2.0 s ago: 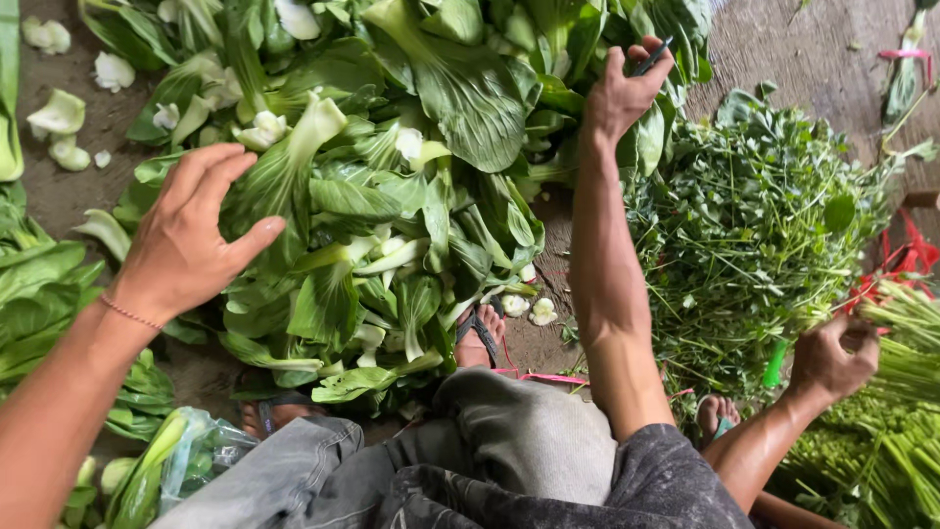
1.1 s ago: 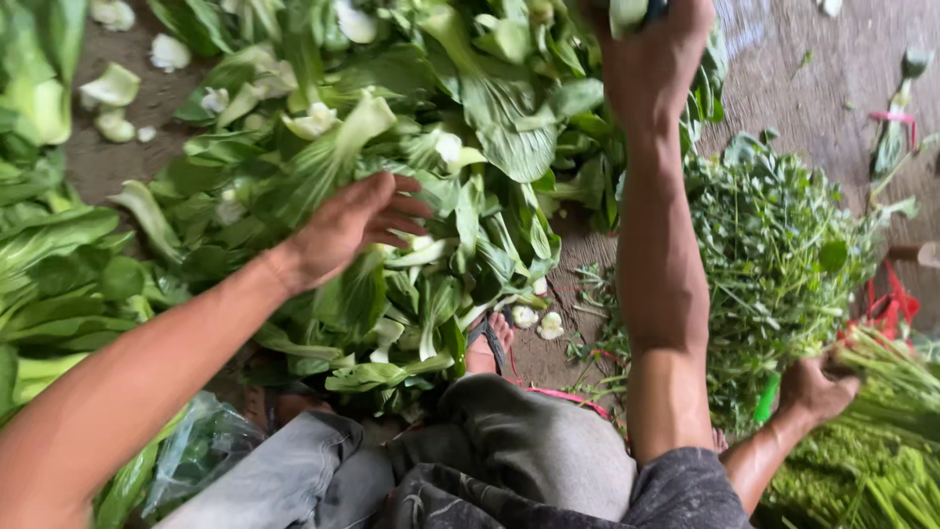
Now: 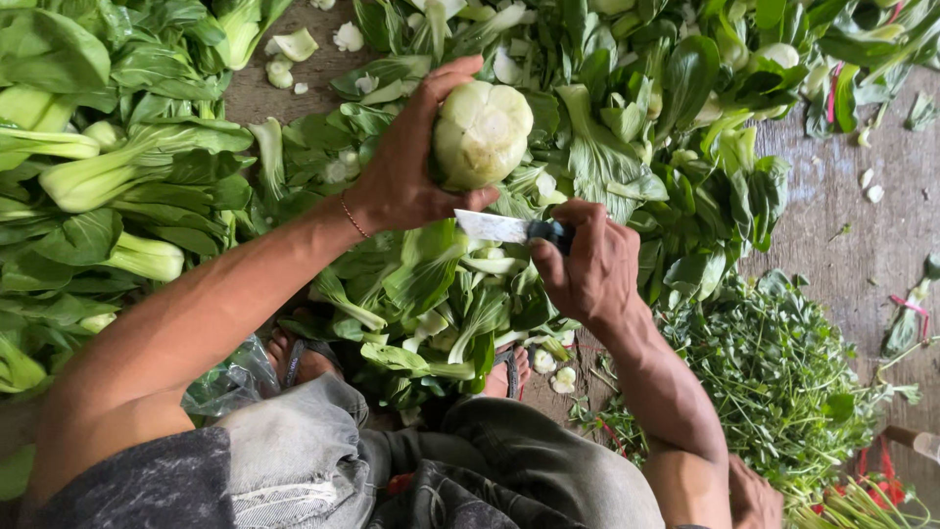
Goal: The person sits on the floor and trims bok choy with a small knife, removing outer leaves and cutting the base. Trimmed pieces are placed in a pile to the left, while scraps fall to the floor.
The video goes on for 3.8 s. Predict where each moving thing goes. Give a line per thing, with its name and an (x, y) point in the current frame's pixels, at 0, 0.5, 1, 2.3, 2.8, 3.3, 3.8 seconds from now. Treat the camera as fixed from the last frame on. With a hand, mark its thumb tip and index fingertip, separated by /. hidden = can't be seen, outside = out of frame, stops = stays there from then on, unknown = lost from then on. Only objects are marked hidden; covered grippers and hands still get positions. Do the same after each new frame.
small knife with blue handle: (514, 229) (504, 225) (533, 227) (565, 232) (601, 230) (592, 269) (609, 199)
large bok choy with thick pale base: (482, 134) (501, 164) (497, 191) (509, 192) (563, 203) (514, 220) (513, 232)
left hand: (498, 199)/(471, 81) (514, 228)/(498, 120) (504, 257)/(494, 141) (523, 287)/(499, 134) (557, 247)/(580, 145) (523, 247)/(527, 225) (520, 251)/(523, 237)
right hand: (535, 238)/(566, 212) (519, 242)/(560, 216) (529, 248)/(572, 220) (560, 264)/(549, 178) (557, 258)/(601, 164) (603, 177)/(576, 175) (590, 197)/(572, 186)

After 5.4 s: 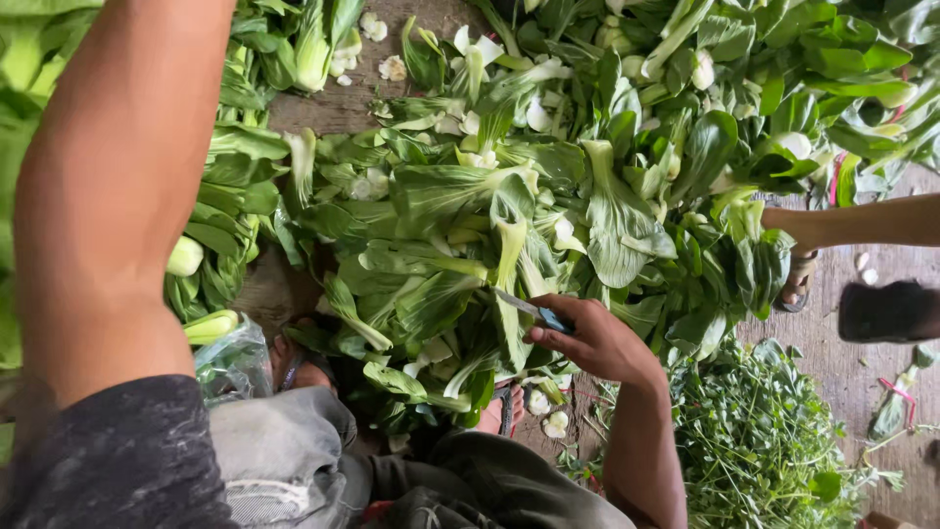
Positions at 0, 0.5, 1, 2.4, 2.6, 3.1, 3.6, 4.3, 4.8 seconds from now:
small knife with blue handle: (532, 310) (558, 267) (709, 250) (627, 247) (597, 287) (510, 264) (544, 295) (537, 305) (499, 328)
small slender bok choy: hidden hidden hidden hidden (572, 271) (485, 301) (484, 288) (488, 283) (488, 302)
right hand: (531, 336)/(531, 320) (562, 284)/(568, 293) (693, 226)/(708, 226) (601, 262)/(654, 240) (578, 290)/(596, 247) (512, 291)/(489, 299) (500, 309)/(520, 272) (531, 319)/(549, 291) (511, 338)/(530, 317)

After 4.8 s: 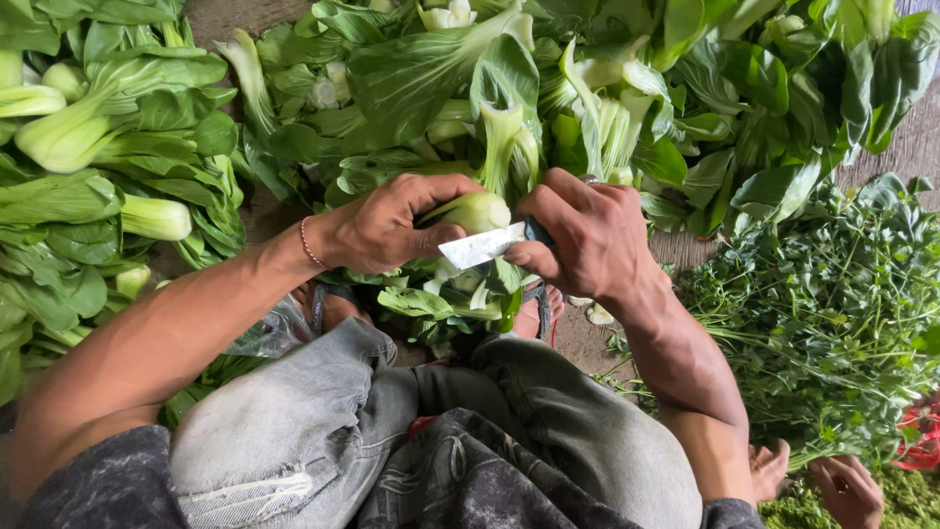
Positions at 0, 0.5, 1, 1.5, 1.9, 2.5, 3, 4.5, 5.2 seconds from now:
small knife with blue handle: (492, 242) (502, 253) (496, 264) (486, 267) (479, 289) (513, 251) (544, 230) (520, 165) (589, 131)
small slender bok choy: (470, 215) (458, 240) (456, 229) (461, 239) (460, 255) (462, 261) (472, 233) (462, 209) hidden
left hand: (463, 243)/(492, 218) (455, 282)/(488, 241) (448, 268)/(485, 230) (452, 279)/(490, 242) (445, 294)/(484, 255) (445, 303)/(482, 259) (471, 282)/(489, 222) (450, 254)/(449, 201) (157, 255)/(104, 220)
right hand: (504, 255)/(533, 219) (511, 264)/(545, 233) (511, 267)/(545, 240) (495, 277)/(540, 242) (493, 299)/(535, 260) (520, 256)/(545, 242) (500, 269)/(512, 215) (499, 192)/(495, 178) (559, 149)/(564, 141)

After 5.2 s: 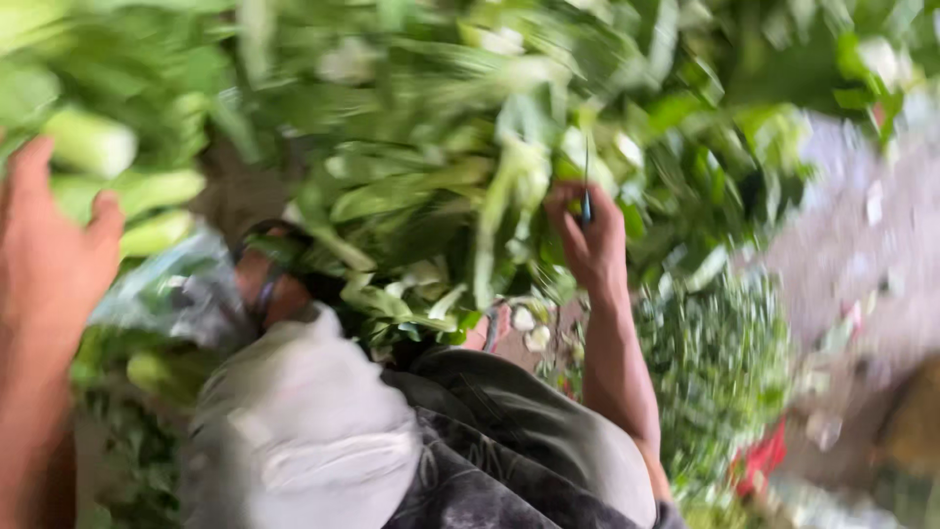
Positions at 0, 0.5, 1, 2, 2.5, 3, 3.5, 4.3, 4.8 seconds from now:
small knife with blue handle: (586, 191) (664, 137) (560, 276) (472, 212) (467, 222) (472, 242) (467, 239) (546, 218) (557, 218)
leafy bok choy with round base: hidden (638, 129) (547, 197) (448, 140) (470, 176) (474, 208) (470, 209) (506, 204) (521, 211)
left hand: (112, 197)/(47, 139) (471, 182)/(505, 128) (474, 147)/(496, 190) (466, 197)/(467, 104) (478, 223)/(479, 143) (481, 240)/(490, 174) (478, 247)/(482, 177) (487, 238)/(504, 169) (499, 258)/(517, 168)
right hand: (558, 199)/(562, 193) (611, 124)/(667, 95) (558, 234)/(580, 230) (486, 227)/(527, 188) (470, 238)/(515, 193) (479, 256)/(527, 204) (482, 255)/(525, 217) (500, 236)/(522, 189) (495, 243)/(545, 196)

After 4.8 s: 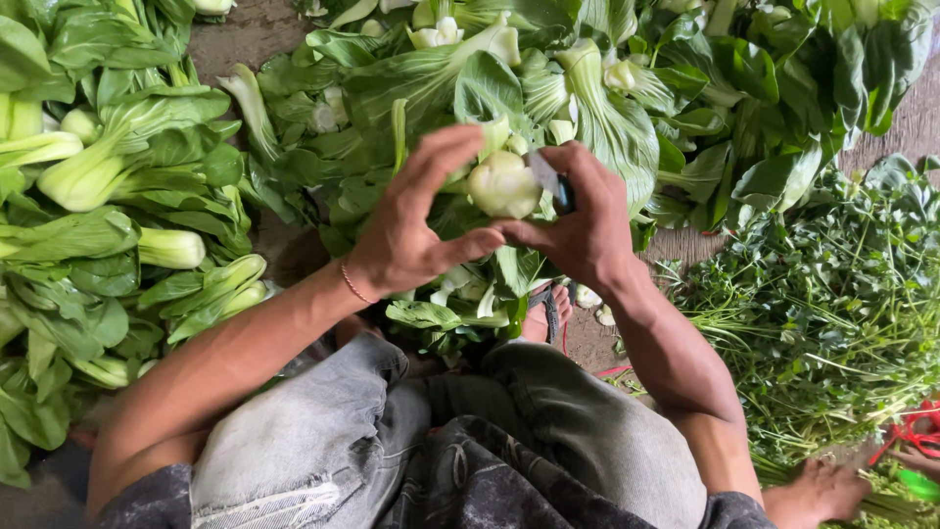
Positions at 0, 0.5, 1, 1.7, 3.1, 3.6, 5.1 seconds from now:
small knife with blue handle: (551, 179) (526, 192) (553, 189) (529, 199) (482, 232) (521, 155) (590, 164)
leafy bok choy with round base: (502, 187) (490, 202) (501, 205) (470, 198) (465, 205) (468, 239) (230, 285)
left hand: (490, 242)/(473, 146) (481, 231)/(469, 183) (491, 279)/(481, 135) (459, 229)/(476, 164) (461, 253)/(488, 195) (452, 285)/(494, 234) (225, 312)/(176, 298)
right hand: (493, 227)/(530, 161) (492, 250)/(511, 176) (504, 250)/(521, 182) (510, 235)/(524, 192) (482, 244)/(529, 213) (540, 177)/(568, 176) (588, 183)/(621, 187)

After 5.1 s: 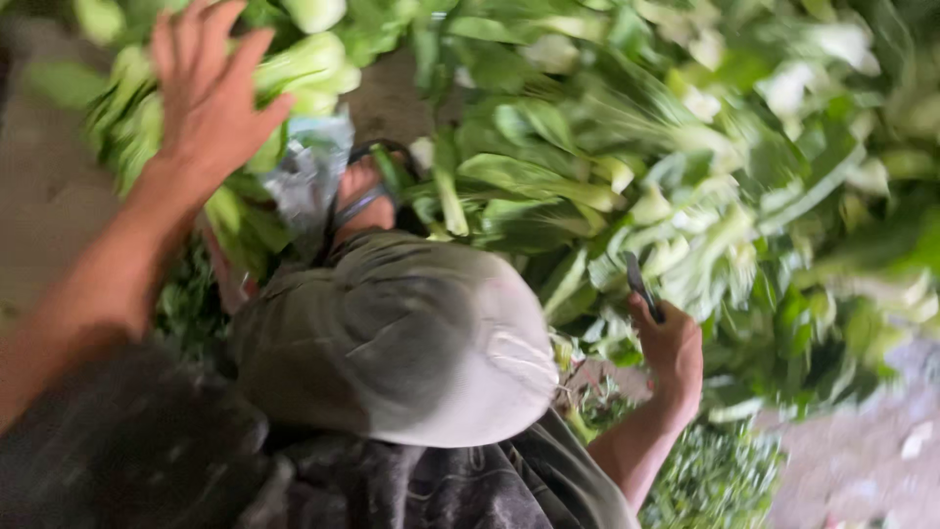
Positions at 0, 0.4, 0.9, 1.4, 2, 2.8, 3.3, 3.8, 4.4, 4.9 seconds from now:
small knife with blue handle: (642, 287) (713, 338) (620, 267) (617, 273) (715, 336) (667, 345) (722, 292) (645, 276) (630, 276) (640, 273)
pale green bok choy: hidden hidden hidden hidden (693, 308) (727, 226) (688, 203) (647, 228) (636, 239) (626, 251)
bok choy with broad spreading leaves: hidden hidden (635, 250) (597, 249) (576, 285) hidden hidden hidden hidden hidden
left hand: (283, 101)/(262, 47) (397, 112)/(401, 49) (730, 234)/(773, 228) unknown
right hand: (630, 298)/(641, 320) (690, 341)/(695, 360) (608, 278)/(626, 278) (607, 292)/(625, 292) (698, 331)/(711, 332) (639, 304)/(665, 341) (687, 313)/(689, 312) (663, 314)/(674, 293) (646, 310)/(668, 294) (662, 304)/(667, 290)

